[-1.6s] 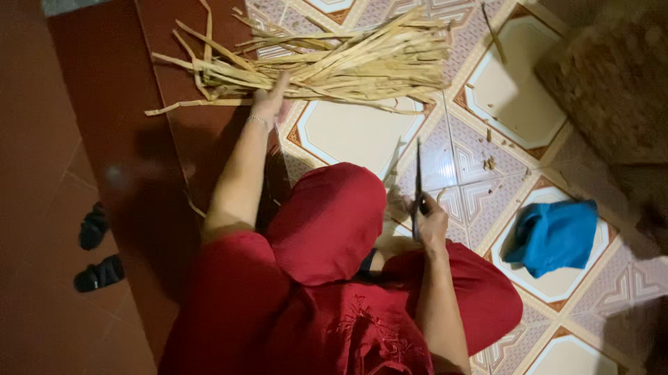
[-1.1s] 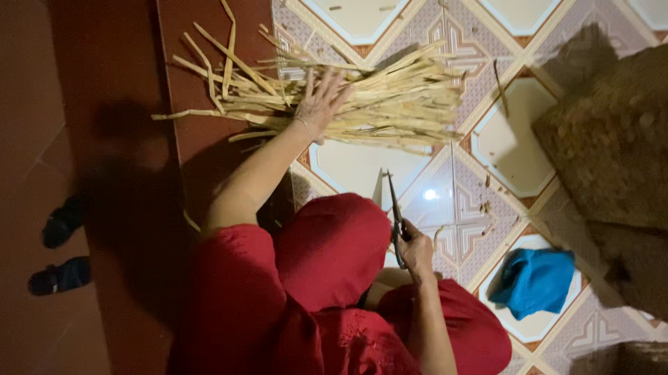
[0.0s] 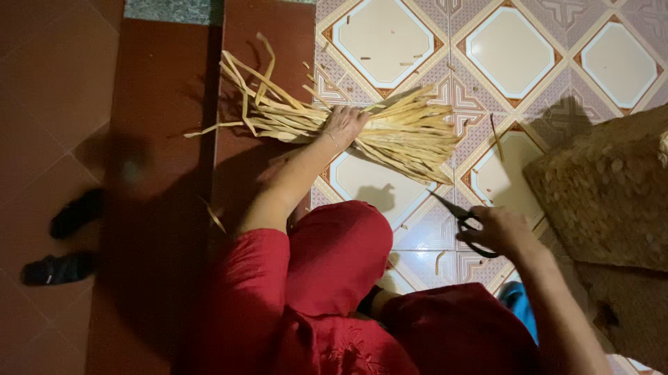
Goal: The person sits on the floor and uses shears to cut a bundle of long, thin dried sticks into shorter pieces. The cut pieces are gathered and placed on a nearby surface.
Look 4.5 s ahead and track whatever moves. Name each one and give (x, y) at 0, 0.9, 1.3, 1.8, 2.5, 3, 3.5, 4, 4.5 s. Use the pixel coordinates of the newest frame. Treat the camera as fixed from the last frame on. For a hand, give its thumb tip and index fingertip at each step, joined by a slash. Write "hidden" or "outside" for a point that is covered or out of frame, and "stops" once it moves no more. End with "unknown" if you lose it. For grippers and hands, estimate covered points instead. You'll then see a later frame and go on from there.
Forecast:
black shears: (462, 217) (425, 141) (426, 108) (428, 74) (403, 105) (408, 116) (431, 147) (435, 130) (423, 125)
bundle of trimmed dried stalks: (350, 127) (334, 129) (338, 126) (320, 51) (320, 30) (321, 48) (362, 96) stops
left hand: (351, 140)/(361, 118) (324, 167)/(332, 110) (329, 128)/(350, 114) (310, 59)/(323, 34) (326, 29)/(345, 14) (325, 63)/(343, 25) outside outside (333, 30)/(329, 19)
right hand: (458, 237)/(470, 220) (423, 162)/(431, 138) (420, 129)/(431, 107) (418, 90)/(431, 73) (405, 108)/(409, 101) (405, 128)/(411, 114) (428, 166)/(433, 149) (431, 142)/(422, 139) (408, 132)/(410, 128)

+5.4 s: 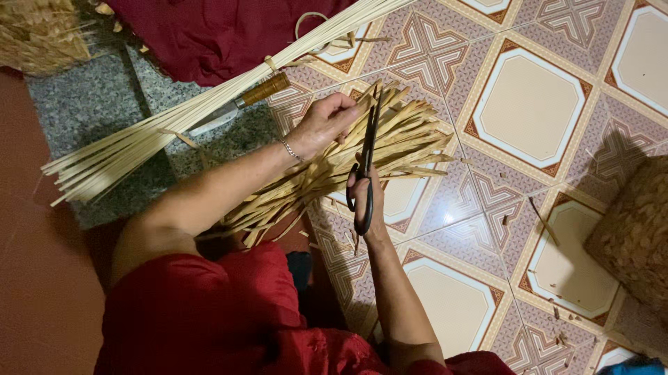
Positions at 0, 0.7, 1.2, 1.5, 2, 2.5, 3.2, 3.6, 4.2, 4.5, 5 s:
black shears: (366, 165) (383, 168) (433, 169) (404, 164) (363, 156) (369, 159) (368, 181) (364, 183) (380, 174) (371, 172) (381, 161)
bundle of trimmed dried stalks: (329, 165) (329, 165) (329, 165) (329, 165) (338, 162) (311, 146) stops
maroon cloth: (224, 31) (224, 31) (224, 31) (224, 31) (224, 31) (224, 31) outside outside outside (243, 52) (243, 52)
single bent dried stalk: (360, 102) (384, 138) (339, 70) hidden hidden hidden hidden hidden hidden hidden hidden
left hand: (359, 113)/(358, 114) (377, 124)/(377, 123) (332, 72)/(328, 78) (366, 132)/(357, 92) (337, 183)/(337, 136) (248, 45)/(222, 12) (237, 63)/(190, 5) (225, 66)/(223, 52) (291, 126)/(266, 110) (281, 41)/outside outside
right hand: (366, 179)/(360, 156) (378, 180)/(374, 165) (431, 172)/(412, 169) (399, 168)/(386, 166) (362, 158)/(356, 169) (368, 154)/(358, 169) (360, 186)/(358, 190) (361, 183)/(356, 192) (370, 172)/(367, 185) (368, 173)/(364, 189) (378, 165)/(374, 173)

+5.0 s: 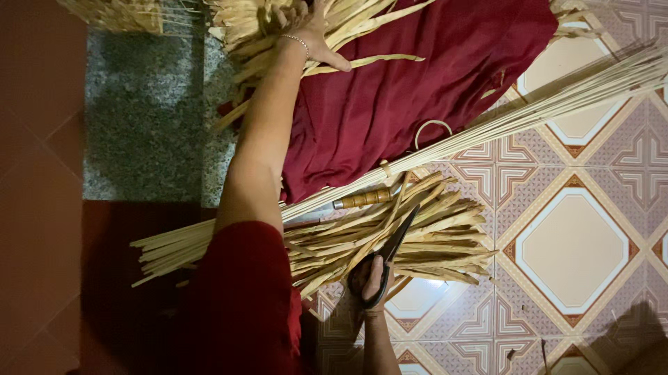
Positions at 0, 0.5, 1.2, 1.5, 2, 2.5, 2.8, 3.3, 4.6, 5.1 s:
black shears: (384, 255) (385, 243) (358, 255) (365, 258) (384, 255) (494, 363) outside outside (403, 360) (396, 366)
bundle of long dried stalks: (329, 26) outside (332, 112) (347, 133) (361, 114) (430, 204) (365, 222) (364, 247) (381, 266) (381, 266)
left hand: (345, 72)/outside (354, 51)/outside (322, 119)/(322, 109) (342, 134)/(343, 130) (379, 116)/(373, 101) (409, 146)/(419, 134) (386, 229)/(379, 221) (375, 293)/(378, 287) (396, 327)/(398, 324) (389, 332)/(396, 325)
right hand: (380, 258)/(373, 264) (379, 246)/(373, 247) (353, 256)/(348, 269) (360, 259)/(352, 269) (395, 244)/(370, 250) outside/(475, 341) outside/(462, 361) (416, 373)/(408, 364) (407, 374)/(396, 344) (396, 374)/(388, 356)

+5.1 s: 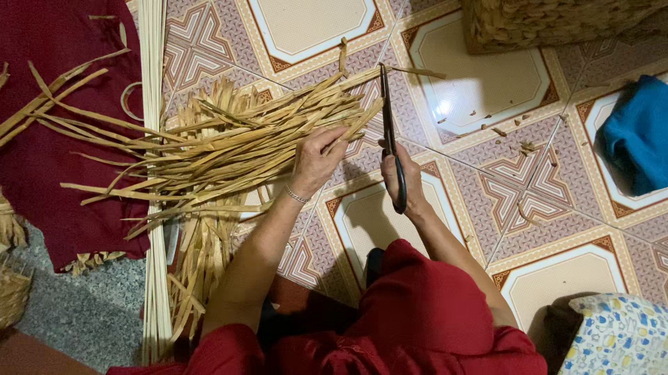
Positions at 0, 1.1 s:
black shears: (389, 144) (431, 157)
bundle of long dried stalks: (256, 144) (261, 168)
left hand: (344, 143)/(344, 128) (341, 185)/(340, 145)
right hand: (387, 156)/(382, 143) (424, 163)/(425, 171)

